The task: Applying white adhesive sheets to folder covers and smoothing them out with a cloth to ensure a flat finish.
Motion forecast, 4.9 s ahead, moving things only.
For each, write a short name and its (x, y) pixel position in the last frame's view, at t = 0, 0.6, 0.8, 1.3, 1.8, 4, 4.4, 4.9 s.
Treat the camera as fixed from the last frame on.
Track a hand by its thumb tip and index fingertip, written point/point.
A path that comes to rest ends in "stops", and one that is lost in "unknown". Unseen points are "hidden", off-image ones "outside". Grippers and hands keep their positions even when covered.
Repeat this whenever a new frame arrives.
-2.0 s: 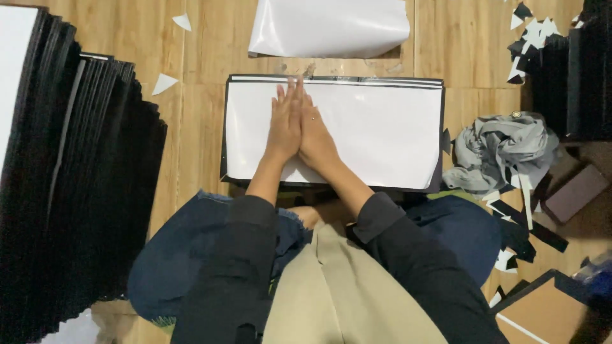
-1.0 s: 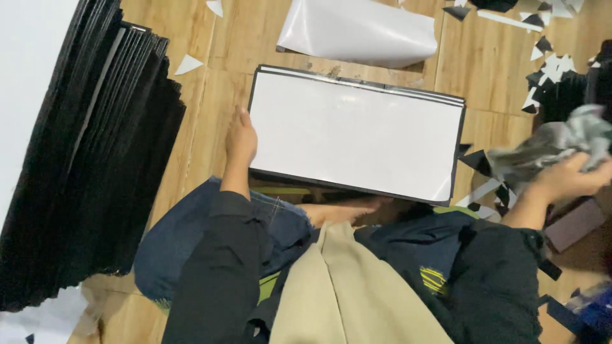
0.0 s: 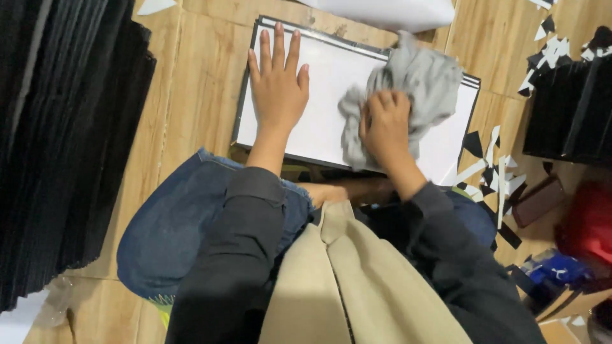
grey cloth: (406, 100) (378, 93) (380, 105) (408, 94) (420, 125) hidden (413, 110) (337, 87)
left hand: (306, 65)/(296, 30) (308, 66)/(298, 32) (307, 64)/(297, 30) (309, 65)/(298, 32) (308, 67)/(299, 33) (251, 67)/(253, 55) (245, 66)/(236, 54) (235, 66)/(242, 63)
right hand: (365, 108)/(369, 107) (345, 69)/(345, 76) (334, 137)/(334, 130) (394, 87)/(400, 74) (400, 172)/(399, 166) unknown

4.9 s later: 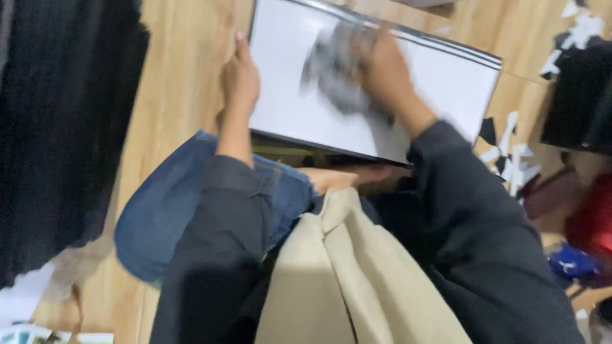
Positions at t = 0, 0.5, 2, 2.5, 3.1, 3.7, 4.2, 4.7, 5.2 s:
grey cloth: (344, 69) (298, 81) (361, 119) (536, 123) stops
black-edged brown cardboard folder cover: hidden hidden hidden outside outside (392, 99) (377, 87) (374, 86) (368, 89)
left hand: (238, 43)/(245, 40) (177, 47)/(228, 20) (272, 50)/(251, 22) (266, 48)/(242, 35) (269, 46)/(240, 30) (298, 58)/(272, 21) (268, 40)/(242, 26) (268, 41)/(242, 23) (274, 45)/(247, 26)
right hand: (345, 76)/(342, 50) (293, 79)/(275, 60) (381, 144)/(386, 126) outside outside (466, 106)/(505, 83) (454, 124)/(488, 113) outside outside

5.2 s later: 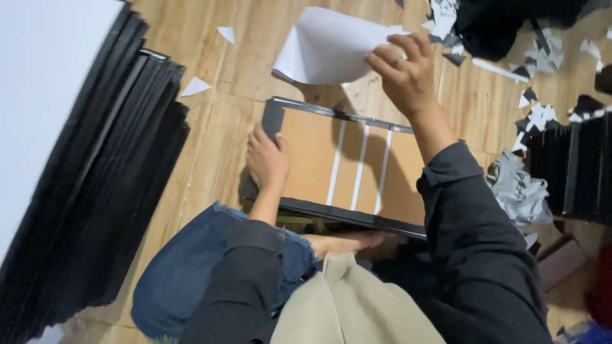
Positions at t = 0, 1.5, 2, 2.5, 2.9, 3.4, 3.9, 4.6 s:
black-edged brown cardboard folder cover: (352, 167) (360, 152) (360, 152) (360, 152) (360, 152) hidden hidden hidden
glossy white adhesive sheet: (337, 48) (441, 154) (374, 182) (368, 170) (357, 173) (352, 171) (349, 168) (358, 165)
left hand: (278, 137)/(258, 125) (275, 114)/(264, 113) (258, 142)/(270, 117) (251, 134)/(265, 108) (251, 135)/(265, 110) (261, 133)/(270, 109) (260, 132)/(269, 109) (344, 133)/(349, 107)

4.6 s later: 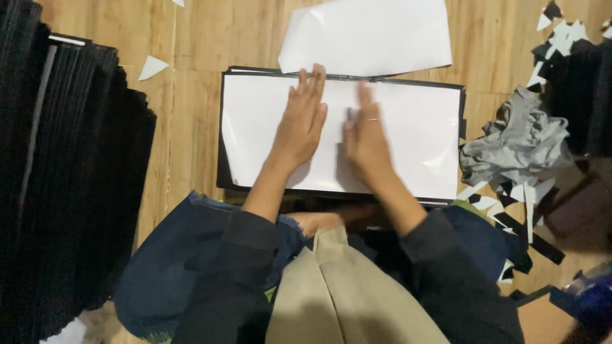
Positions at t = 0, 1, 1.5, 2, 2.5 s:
grey cloth: (514, 141) (601, 121) (341, 136) (348, 173) (366, 186)
left hand: (312, 107)/(313, 75) (246, 114)/(230, 88) (248, 110)/(229, 84) stops
right hand: (352, 128)/(364, 93) outside (298, 149)/(314, 111) (341, 160)/(349, 152) (359, 180)/(365, 170)

